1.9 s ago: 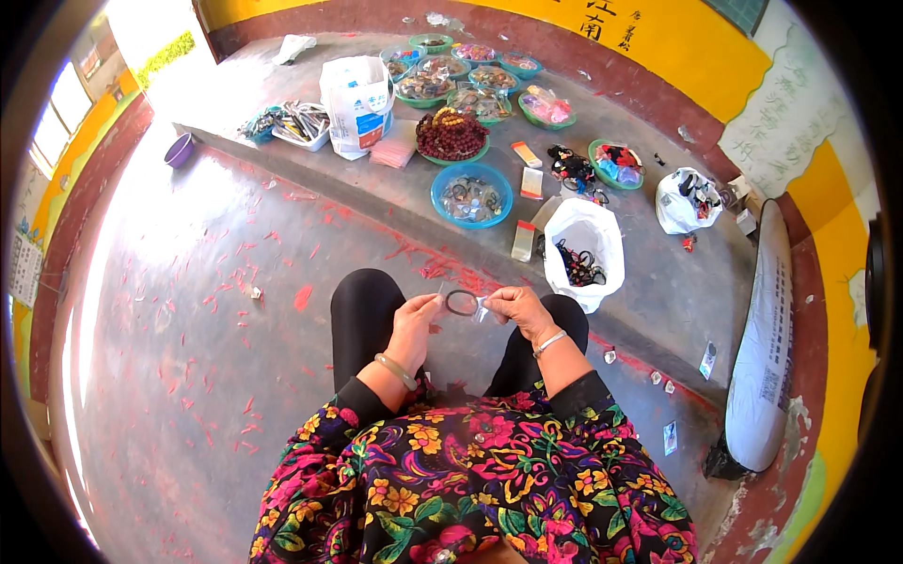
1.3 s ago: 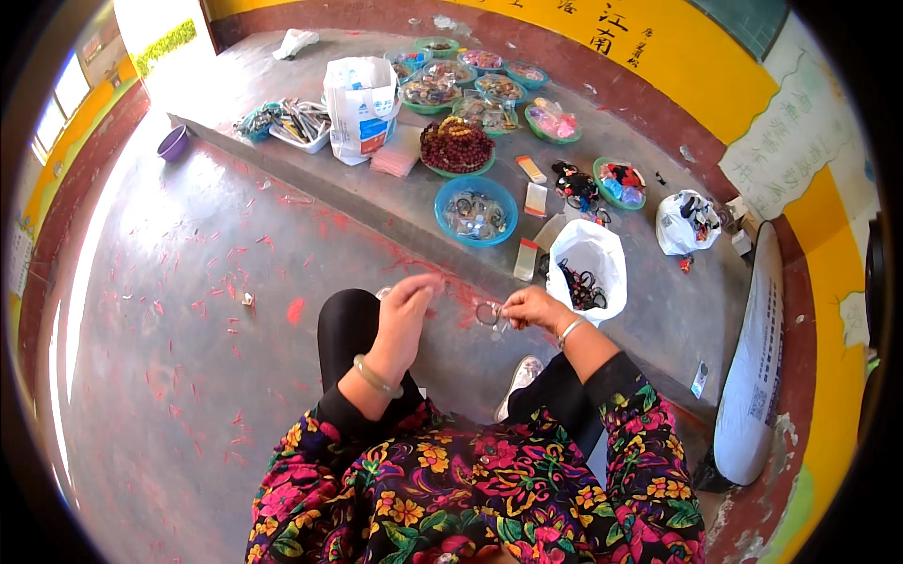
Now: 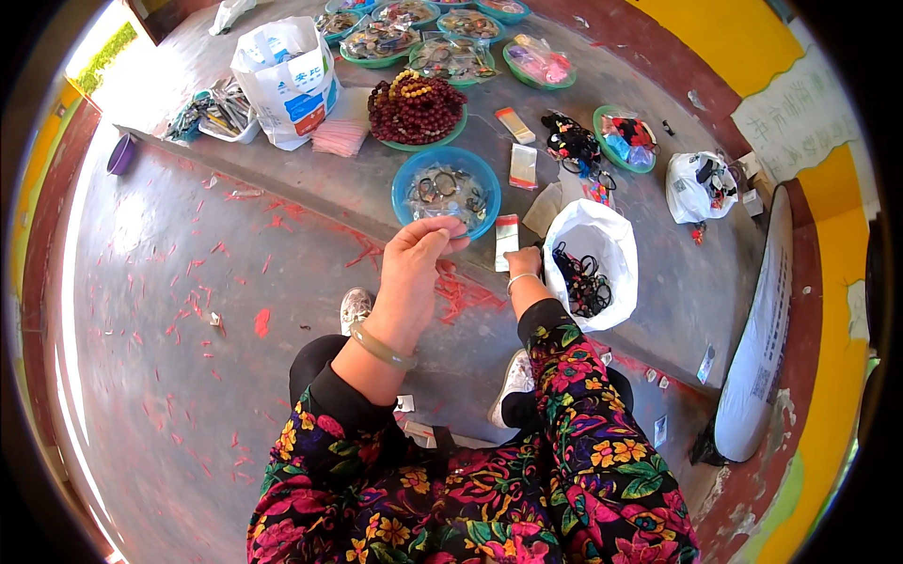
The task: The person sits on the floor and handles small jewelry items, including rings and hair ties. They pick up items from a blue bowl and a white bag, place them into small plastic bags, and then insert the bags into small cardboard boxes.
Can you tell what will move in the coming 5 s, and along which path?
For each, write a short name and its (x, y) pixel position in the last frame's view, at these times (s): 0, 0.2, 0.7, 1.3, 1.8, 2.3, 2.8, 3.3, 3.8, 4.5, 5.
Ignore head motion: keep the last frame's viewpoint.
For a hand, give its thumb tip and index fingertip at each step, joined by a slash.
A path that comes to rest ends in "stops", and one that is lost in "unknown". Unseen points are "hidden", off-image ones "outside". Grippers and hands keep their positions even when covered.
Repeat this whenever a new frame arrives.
stack of red-topped plastic bags: (506, 243) (502, 239) (498, 270) (553, 260) (543, 285) (516, 283) (510, 283) (522, 295) (525, 306) (503, 326) (515, 257)
small clear bag with red strip: hidden hidden hidden hidden hidden hidden hidden hidden (537, 282) (583, 265) (582, 271)
left hand: (441, 230)/(450, 221) (438, 227)/(446, 219) (492, 252)/(500, 241) (531, 240)/(517, 203) (553, 288)/(558, 283) (529, 283)/(530, 271) (522, 283)/(521, 271) (532, 289)/(540, 275) (543, 311)/(552, 286) (511, 326)/(521, 314) (507, 264)/(508, 260)
right hand: (503, 252)/(516, 254) (503, 242)/(508, 243) (511, 292)/(512, 282) (576, 285)/(580, 270) (576, 279)/(582, 273) (540, 277)/(553, 281) (529, 281)/(542, 277) (554, 279)/(550, 268) (562, 277)/(554, 267) (623, 249)/(617, 237) (627, 253)/(621, 242)

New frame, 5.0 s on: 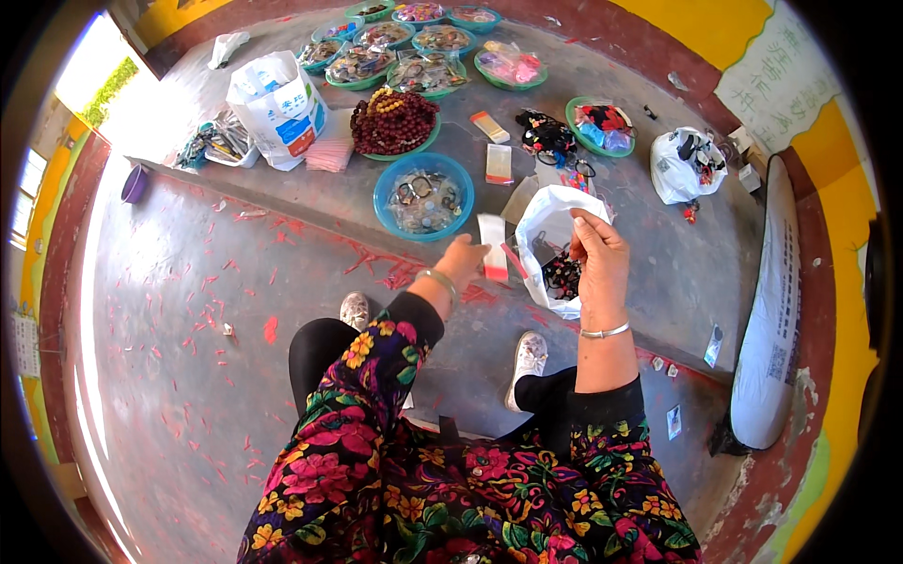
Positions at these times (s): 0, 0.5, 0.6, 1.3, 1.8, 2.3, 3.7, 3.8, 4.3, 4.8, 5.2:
stack of red-topped plastic bags: (494, 248) (485, 224) stops
small clear bag with red strip: (539, 245) (503, 231) (498, 242) (494, 241) (501, 242) (500, 244) (492, 299) (492, 299) (490, 249) stops
left hand: (486, 255)/(488, 252) (504, 262)/(506, 245) (482, 250)/(487, 237) (474, 238)/(484, 239) (481, 241)/(492, 238) (485, 252)/(496, 242) (481, 289)/(487, 285) (483, 289)/(488, 287) (466, 243)/(470, 242) (473, 244)/(480, 241) (472, 244)/(478, 243)
right hand: (582, 223)/(577, 213) (544, 231)/(544, 232) (525, 239)/(527, 239) (505, 252)/(500, 246) (506, 262)/(506, 259) (504, 261)/(505, 260) (498, 303)/(507, 298) (499, 301)/(504, 294) (514, 248)/(509, 243) stops

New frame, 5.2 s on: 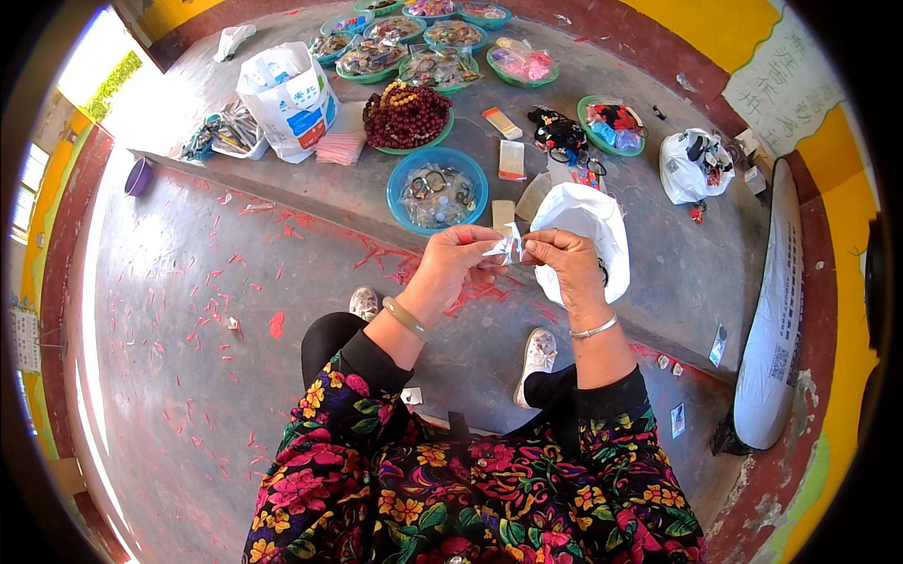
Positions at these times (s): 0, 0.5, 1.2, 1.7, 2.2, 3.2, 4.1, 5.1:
small clear bag with red strip: (508, 245) (504, 236) (504, 240) (494, 243) (494, 242) (484, 264) (486, 263) (478, 241)
left hand: (491, 240)/(496, 238) (493, 235)/(497, 236) (493, 236)/(499, 238) (488, 236)/(491, 239) (488, 239)/(489, 245) (479, 267)/(475, 265) (481, 261)/(476, 258) (474, 240)/(480, 238)
right hand: (531, 243)/(525, 238) (519, 243)/(514, 237) (514, 242)/(516, 245) (517, 234)/(516, 240) (528, 231)/(524, 231) (497, 276)/(493, 268) (495, 280)/(495, 280) (559, 218)/(557, 214)

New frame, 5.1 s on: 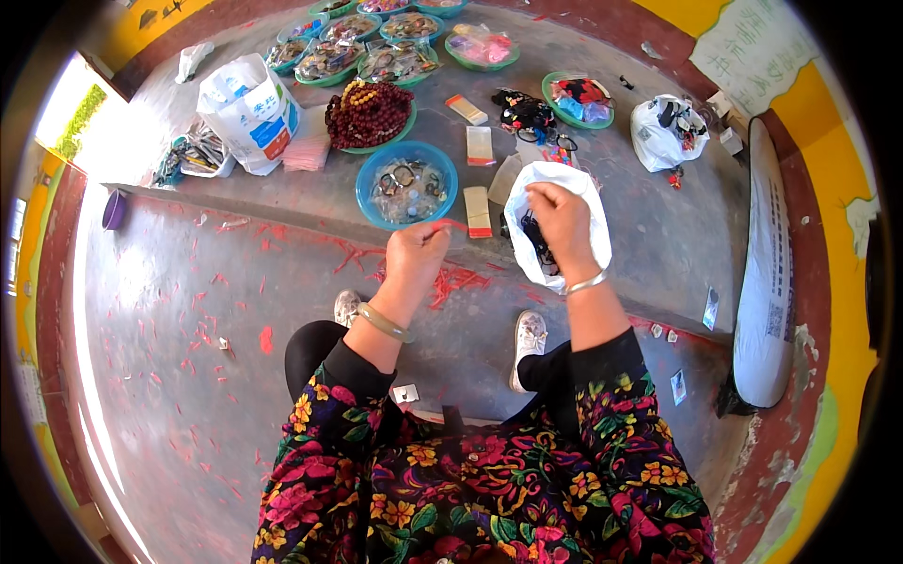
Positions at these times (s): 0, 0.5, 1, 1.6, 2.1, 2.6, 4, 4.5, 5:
small clear bag with red strip: (450, 231) (464, 236) (468, 240) (481, 242) stops
dark brown hair tie: hidden hidden (561, 228) (578, 222) (574, 213) (538, 213) (525, 220) (500, 249) (504, 237)
left hand: (445, 230)/(452, 228) (458, 241)/(466, 238) (459, 241)/(466, 237) (473, 242)/(482, 240) (476, 244)/(490, 241) (478, 243)/(485, 241) (479, 244)/(488, 244) stops
right hand: (531, 199)/(528, 194) (535, 238)/(527, 225) (560, 232)/(560, 230) (584, 218)/(577, 215) (588, 202)/(575, 203) (554, 203)/(541, 202) (528, 216)/(525, 212) (503, 240)/(496, 231) (500, 241)/(495, 231)

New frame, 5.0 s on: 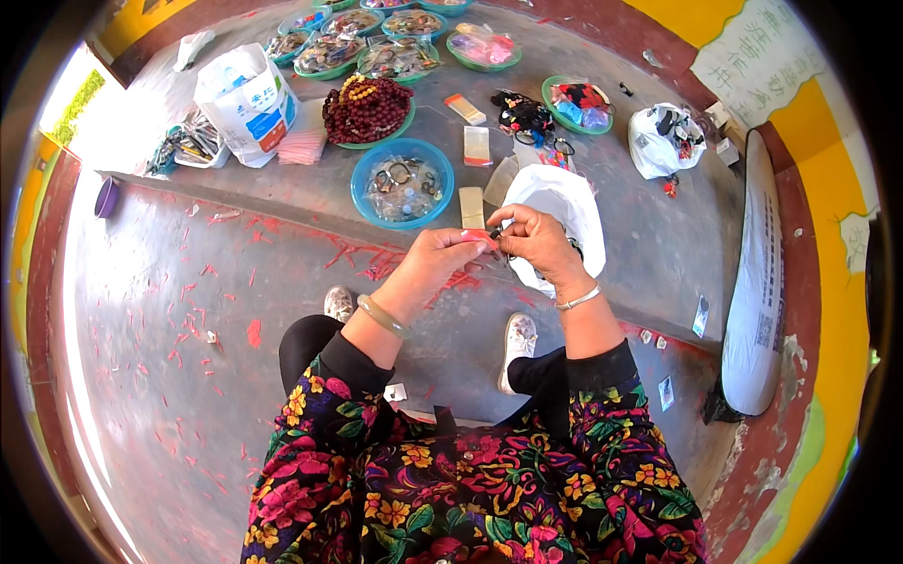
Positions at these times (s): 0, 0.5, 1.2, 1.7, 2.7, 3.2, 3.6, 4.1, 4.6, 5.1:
small clear bag with red strip: (480, 244) (475, 242) (470, 244) (469, 249) (475, 241) (465, 240) (467, 238) (460, 240) (466, 245) (468, 244)
dark brown hair tie: (499, 240) (568, 205) (553, 231) hidden hidden hidden hidden hidden hidden hidden
black hair tie with blue beads: hidden hidden hidden (527, 236) (532, 214) (504, 247) (509, 250) (508, 241) (488, 243) (481, 244)
left hand: (479, 245)/(490, 245) (474, 239)/(484, 244) (470, 245)/(476, 248) (468, 250)/(475, 252) (474, 242)/(483, 244) (464, 238)/(481, 238) (467, 237)/(480, 240) (464, 244)/(471, 249) (465, 249)/(465, 256) (466, 252)/(466, 256)
right hand: (496, 243)/(491, 233) (573, 191)/(565, 186) (554, 227)/(551, 225) (525, 243)/(522, 238) (545, 213)/(541, 208) (510, 232)/(497, 228) (504, 233)/(491, 230) (501, 234)/(489, 231) (483, 246)/(477, 240) (484, 242)/(479, 233)

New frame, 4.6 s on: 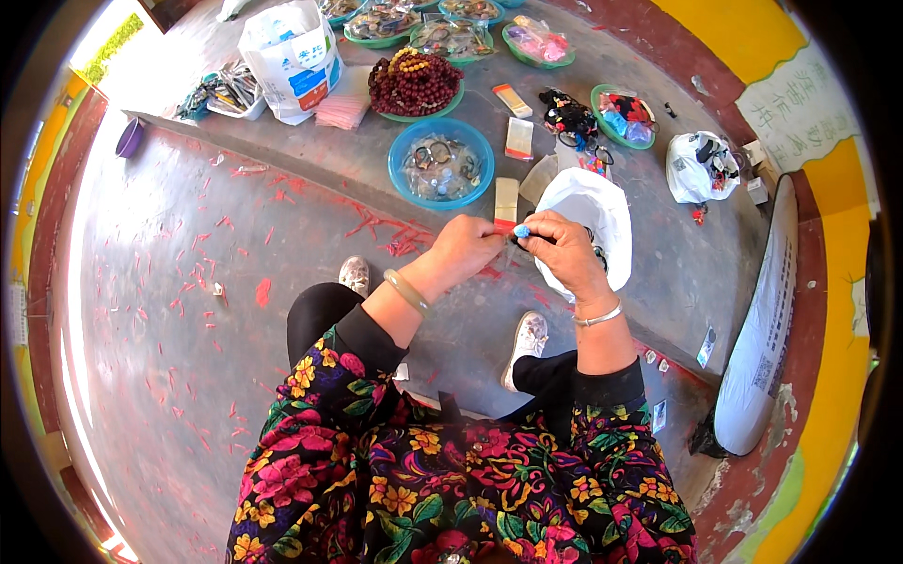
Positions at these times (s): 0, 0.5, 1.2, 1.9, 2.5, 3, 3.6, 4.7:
left hand: (501, 239)/(499, 246) (502, 242)/(500, 246) (496, 240)/(501, 241) (496, 240)/(498, 242) (499, 242)/(506, 245) (508, 248)/(518, 244) stops

